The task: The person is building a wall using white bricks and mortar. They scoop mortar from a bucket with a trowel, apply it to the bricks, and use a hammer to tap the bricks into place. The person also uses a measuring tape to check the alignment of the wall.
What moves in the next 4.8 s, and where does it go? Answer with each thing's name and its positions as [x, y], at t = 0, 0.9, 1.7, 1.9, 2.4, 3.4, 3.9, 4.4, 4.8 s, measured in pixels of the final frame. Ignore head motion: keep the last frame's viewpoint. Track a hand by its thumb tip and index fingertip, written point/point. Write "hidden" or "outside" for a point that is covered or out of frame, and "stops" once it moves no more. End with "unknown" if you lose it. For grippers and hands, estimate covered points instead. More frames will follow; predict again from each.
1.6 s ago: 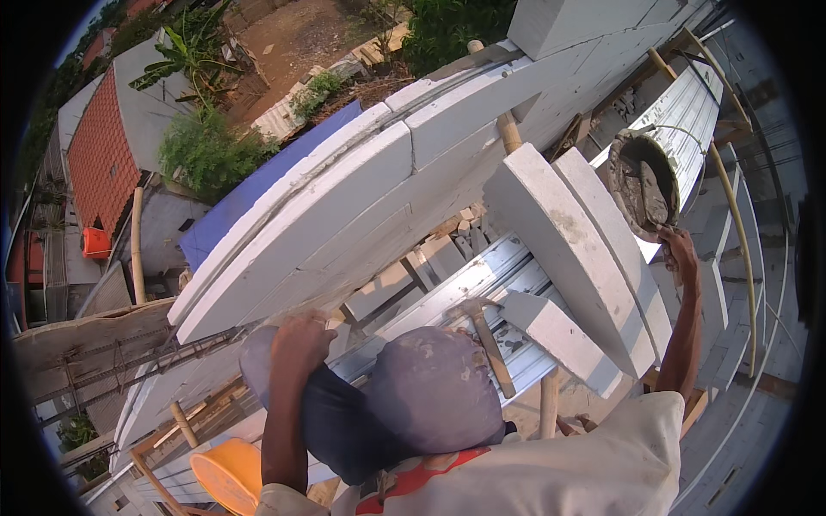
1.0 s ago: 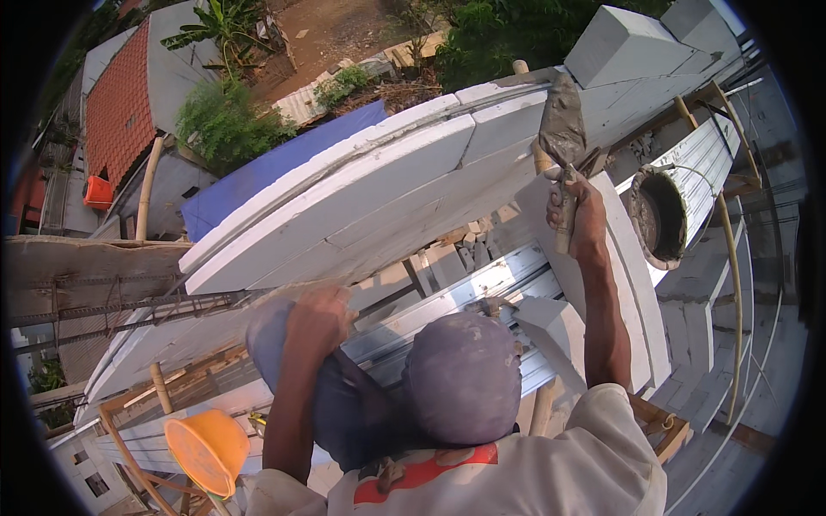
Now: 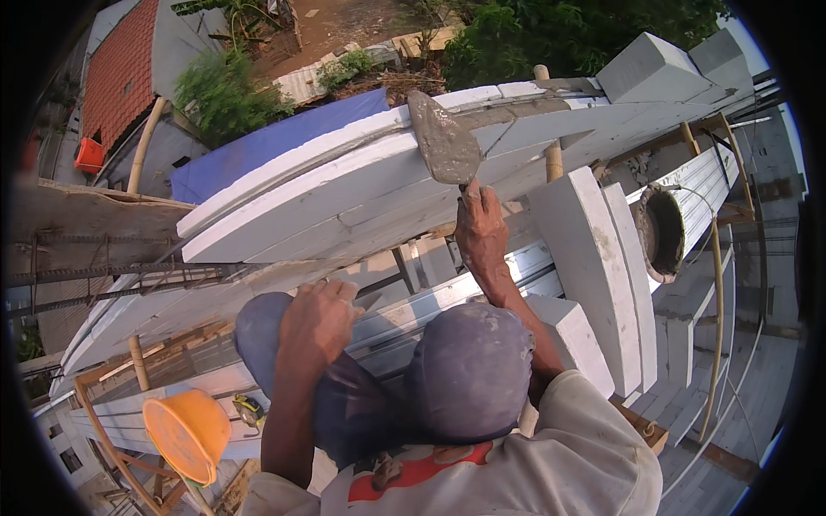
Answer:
mortar trowel with wooden handle: [457, 165] [658, 238] [635, 192] [598, 119] [550, 159] [612, 190] [645, 236] [665, 242] [551, 166]
left hand: [358, 311]/[348, 295] [345, 308]/[337, 286] [357, 301]/[348, 279] [354, 304]/[344, 281] [364, 305]/[357, 280] [351, 309]/[341, 283] [351, 302]/[340, 277] [357, 299]/[349, 279] [367, 298]/[356, 280]
right hand: [462, 206]/[465, 181] [657, 254]/[660, 253] [640, 223]/[627, 220] [578, 145]/[578, 153] [541, 204]/[552, 182] [617, 231]/[620, 224] [650, 246]/[653, 247] [662, 263]/[661, 270] [575, 210]/[568, 210]

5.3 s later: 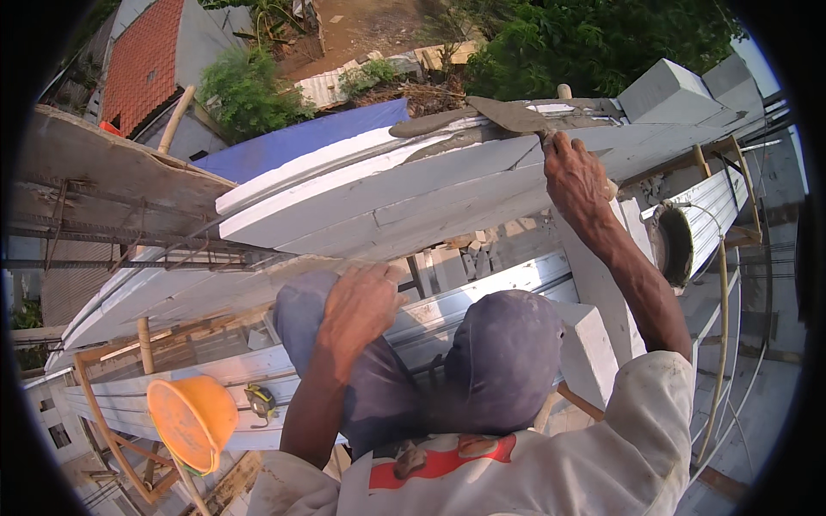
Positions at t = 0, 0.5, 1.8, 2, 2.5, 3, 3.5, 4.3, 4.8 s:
mortar trowel with wooden handle: [529, 125] [585, 150] [670, 259] [678, 260] [680, 237] [471, 141] [439, 179] [640, 155] [661, 156]
left hand: [402, 300]/[397, 276] [400, 294]/[393, 273] [395, 288]/[385, 272] [395, 288]/[388, 272] [403, 290]/[392, 274] [401, 301]/[395, 277] [399, 306]/[392, 282] [388, 294]/[377, 271] [381, 289]/[372, 268]
right hand: [555, 162]/[553, 147] [565, 184]/[579, 170] [676, 277]/[676, 284] [679, 278]/[678, 287] [679, 258]/[676, 270] [506, 186]/[503, 167] [473, 215]/[465, 188] [641, 176]/[646, 182] [675, 168]/[669, 176]

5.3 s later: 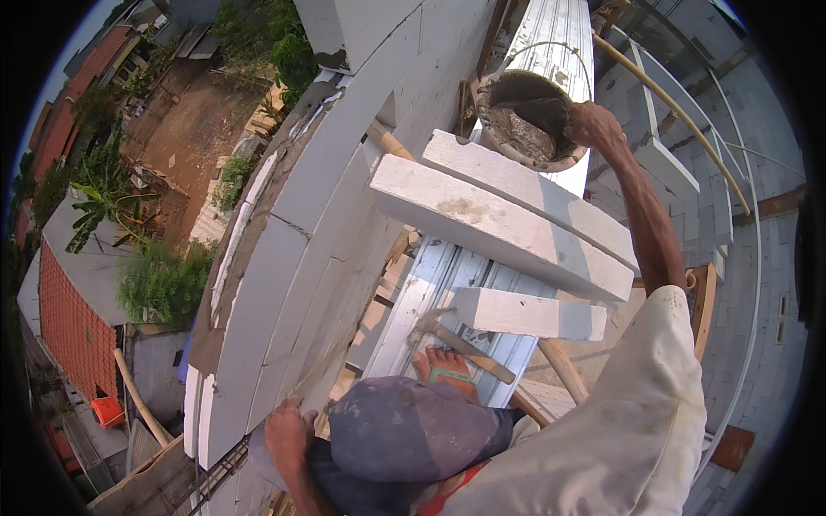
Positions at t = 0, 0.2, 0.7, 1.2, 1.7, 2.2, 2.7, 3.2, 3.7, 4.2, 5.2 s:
mortar trowel with wooden handle: [552, 117] [527, 133] [544, 131] [469, 110] [374, 60] outside [563, 123] [547, 142] stops
large white brick with mortar stain: [498, 226] [498, 226] [498, 226] [498, 226] [498, 226] [498, 226] [498, 226] [499, 228] [502, 223] [490, 222] [181, 294]
left hand: [316, 414]/[300, 400] [316, 410]/[301, 397] [317, 408]/[302, 395] [319, 407]/[303, 393] [321, 409]/[301, 398] [317, 411]/[301, 398] [323, 391]/[315, 375] [350, 364]/[344, 344] [411, 202]/[428, 164] [398, 216]/[411, 181] [168, 456]/[100, 400]
right hand: [575, 131]/[578, 126] [550, 141]/[551, 139] [564, 154]/[569, 160] [495, 127]/[500, 129] [388, 51]/[399, 65] outside/[444, 8] [590, 129]/[590, 118] [556, 293]/[561, 248] [559, 280]/[571, 228] [570, 279]/[569, 224] [270, 130]/[167, 139]

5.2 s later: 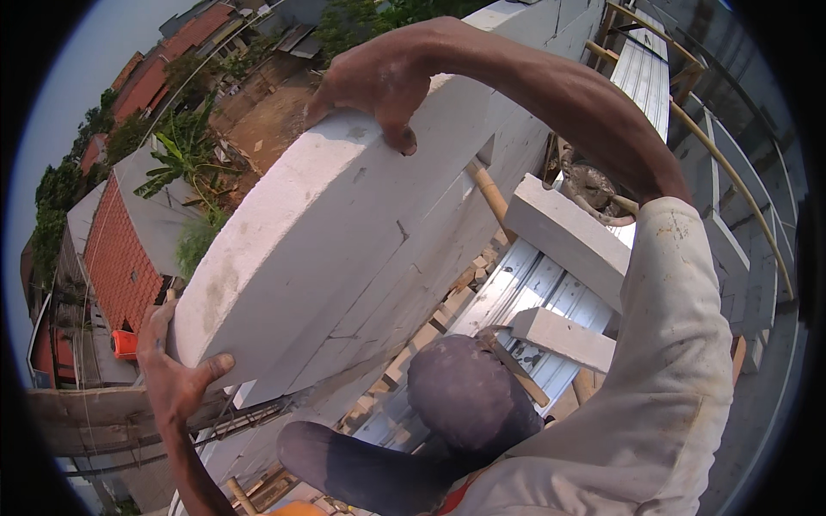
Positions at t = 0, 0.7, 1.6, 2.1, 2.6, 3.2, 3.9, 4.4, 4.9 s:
large white brick with mortar stain: [316, 239] [332, 197] [306, 228] [306, 226] [313, 215] [330, 201] [352, 169] stops
claw hammer with wooden handle: [512, 365] [512, 365] hidden hidden hidden [500, 360] [474, 310] [448, 200] [439, 198]
left hand: [236, 367]/[182, 304] [261, 304]/[221, 261] [307, 332]/[254, 303] [305, 323]/[272, 301] [302, 325]/[273, 313] [209, 292]/[159, 273] [345, 184]/[302, 130] stops
right hand: [425, 144]/[335, 124] [413, 119]/[343, 113] [424, 100]/[347, 82] [428, 99]/[348, 85] [412, 109]/[352, 90] [504, 384]/[505, 356] [473, 335]/[474, 333] [436, 195]/[435, 207] [432, 188]/[429, 202]

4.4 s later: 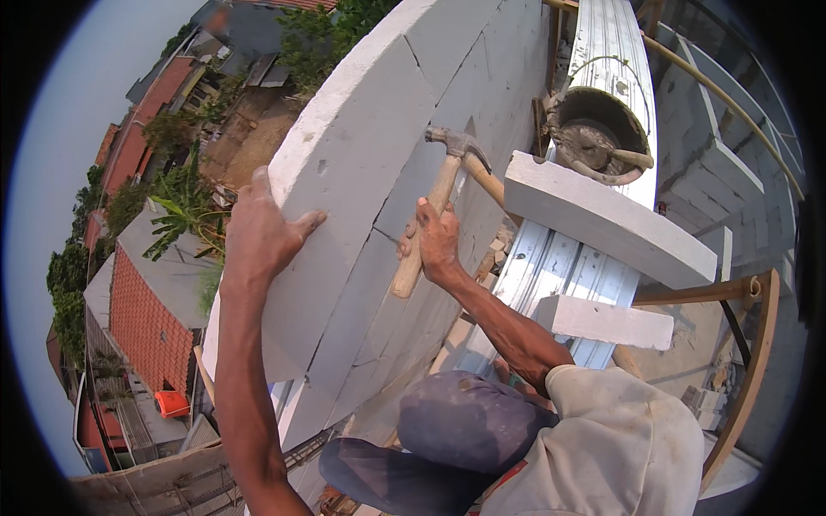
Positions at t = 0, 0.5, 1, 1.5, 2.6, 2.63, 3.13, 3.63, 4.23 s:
large white brick with mortar stain: [323, 200] [325, 201] [324, 201] [306, 225] [299, 261] [299, 259] [287, 274] [306, 235] [320, 266]
claw hammer with wooden handle: [435, 204] [424, 204] [424, 206] [409, 46] [347, 90] [350, 94] [145, 258] [211, 399] [228, 397]
left hand: [314, 216]/[256, 169] [318, 217]/[259, 171] [318, 216]/[261, 172] [329, 216]/[268, 170] [334, 199]/[276, 165] [336, 200]/[278, 166] [305, 225]/[260, 200] [315, 185]/[286, 164] [324, 181]/[285, 166]
right hand: [424, 200]/[427, 211] [417, 193]/[419, 208] [419, 193]/[422, 205] [437, 54]/[422, 12] [383, 81]/[359, 49] [385, 81]/[356, 53] [179, 197]/[154, 151] [193, 298]/[161, 280] [211, 293]/[174, 282]

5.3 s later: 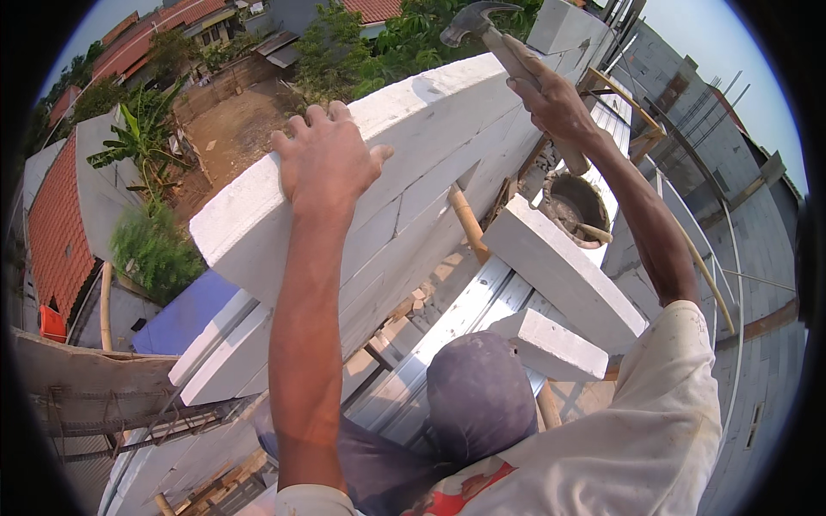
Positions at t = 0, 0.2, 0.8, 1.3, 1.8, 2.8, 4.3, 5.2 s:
large white brick with mortar stain: [355, 168] [345, 166] [330, 187] [358, 167] [380, 210] [314, 250] [399, 133] [401, 132]
claw hammer with wooden handle: [523, 75] [517, 63] [492, 97] [487, 129] [510, 204] [304, 360] [412, 248] [444, 219]
left hand: [375, 151]/[327, 114] [372, 152]/[324, 117] [366, 156]/[324, 112] [255, 287]/[212, 210] [294, 339]/[279, 316] [285, 327]/[275, 332] [374, 183]/[360, 110] [375, 188]/[359, 114]
right hand: [509, 84]/[501, 43] [502, 79]/[495, 37] [485, 111]/[475, 68] [490, 151]/[486, 123] [491, 224]/[487, 216] [298, 336]/[292, 340] [413, 225]/[407, 231] [432, 202]/[434, 213]

